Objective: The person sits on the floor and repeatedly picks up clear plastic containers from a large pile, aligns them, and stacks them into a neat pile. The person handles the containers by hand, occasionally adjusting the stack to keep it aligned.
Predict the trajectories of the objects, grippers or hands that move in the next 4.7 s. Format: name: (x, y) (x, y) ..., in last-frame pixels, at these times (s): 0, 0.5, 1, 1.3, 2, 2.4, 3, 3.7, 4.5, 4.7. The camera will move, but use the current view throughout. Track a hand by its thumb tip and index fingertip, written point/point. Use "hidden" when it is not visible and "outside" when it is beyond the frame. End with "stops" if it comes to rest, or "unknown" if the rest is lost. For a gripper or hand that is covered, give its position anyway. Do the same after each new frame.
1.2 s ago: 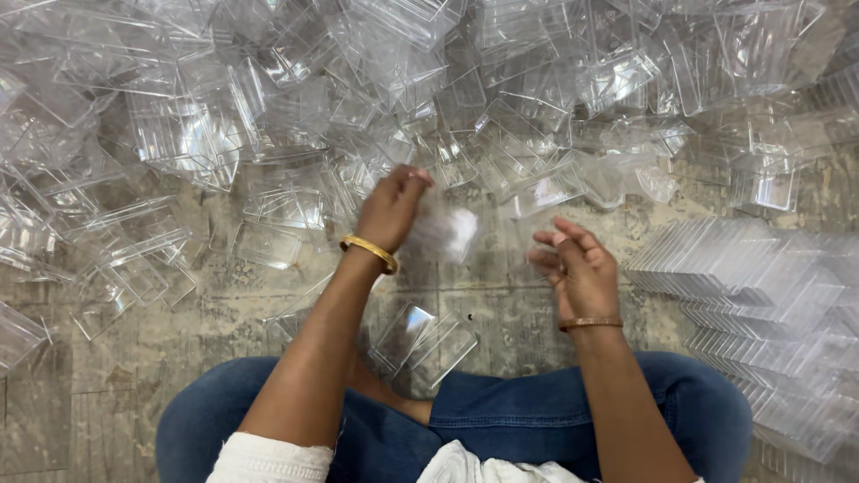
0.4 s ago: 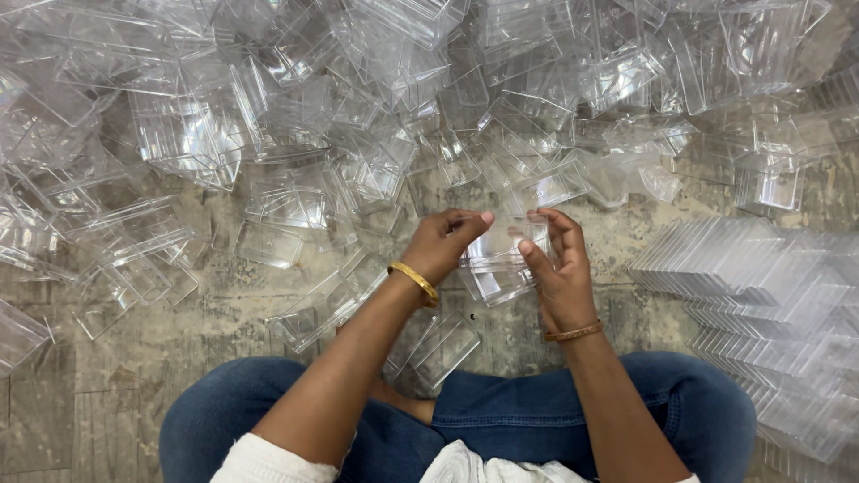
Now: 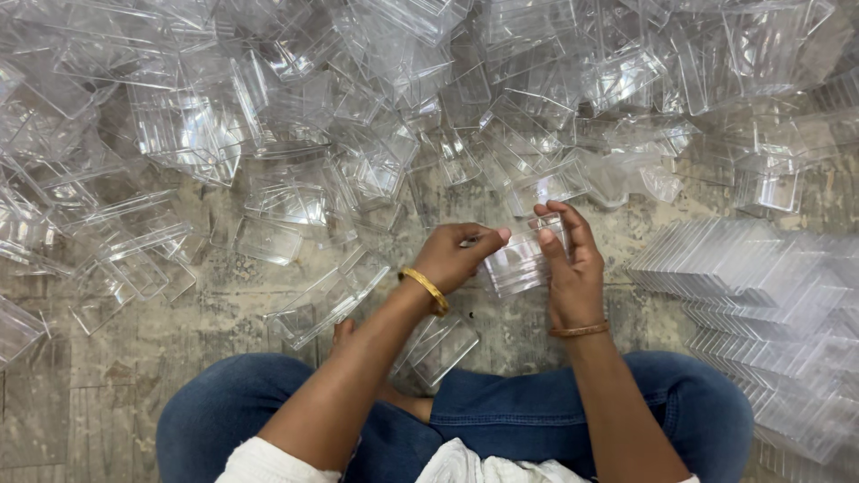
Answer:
stack of clear plastic containers: (521, 258) (474, 216) (477, 217) (452, 191) (441, 189) (482, 267) (478, 264) (464, 233) (477, 283) (481, 284)
clear plastic container: (442, 350) (442, 350) (442, 350) (442, 350) (453, 266) (503, 232) hidden hidden hidden hidden
clear plastic container: (407, 343) (407, 343) (407, 343) (407, 343) (432, 263) hidden hidden hidden hidden hidden
clear plastic container: (545, 188) (545, 188) (545, 188) (545, 188) (545, 188) (545, 188) (545, 188) (536, 197) (507, 253) hidden
left hand: (505, 236)/(497, 231) (442, 186)/(444, 197) (447, 183)/(451, 199) (418, 162)/(415, 170) (405, 138)/(408, 144) (491, 222)/(480, 193) (483, 210)/(493, 183) (443, 163)/(448, 172) (496, 230)/(509, 201) (497, 229)/(506, 209)
right hand: (536, 231)/(548, 200) (527, 244)/(534, 216) (536, 241)/(537, 233) (533, 248)/(538, 242) (479, 315)/(482, 265) (537, 243)/(531, 246) (551, 246)/(517, 279) (537, 229)/(527, 174) (529, 244)/(513, 229) (515, 246)/(499, 235)

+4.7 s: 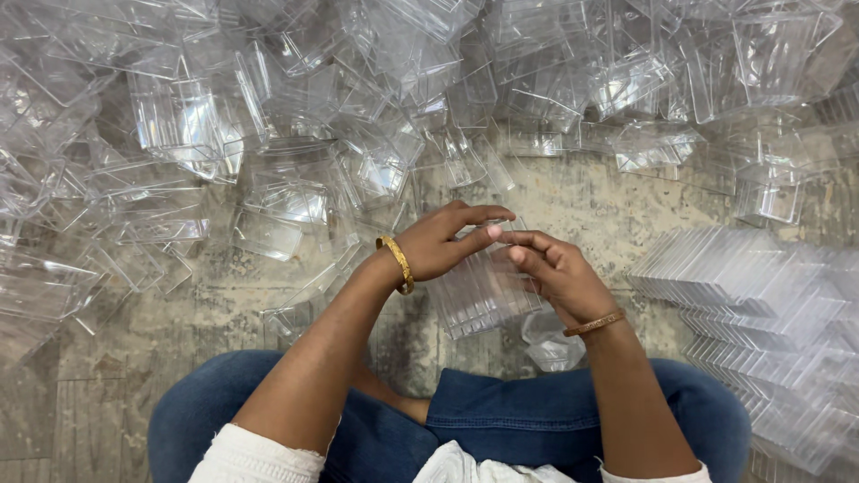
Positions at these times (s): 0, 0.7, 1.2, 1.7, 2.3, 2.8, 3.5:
stack of clear plastic containers: (481, 286) (444, 204) (471, 258) (450, 221) (449, 261) (432, 194) (435, 168)
clear plastic container: hidden (450, 276) (450, 276) (450, 276) (450, 276) (450, 276) (473, 256)
left hand: (498, 231)/(507, 211) (420, 140)/(418, 130) (479, 193)/(470, 163) (428, 150)/(425, 156) (463, 200)/(470, 177) (399, 134)/(402, 126) (383, 122)/(380, 102)
right hand: (515, 249)/(499, 237) (510, 265)/(507, 225) (533, 221)/(530, 230) (513, 194)/(506, 147) (547, 232)/(525, 246) (481, 216)/(485, 187) (476, 278)/(497, 219)

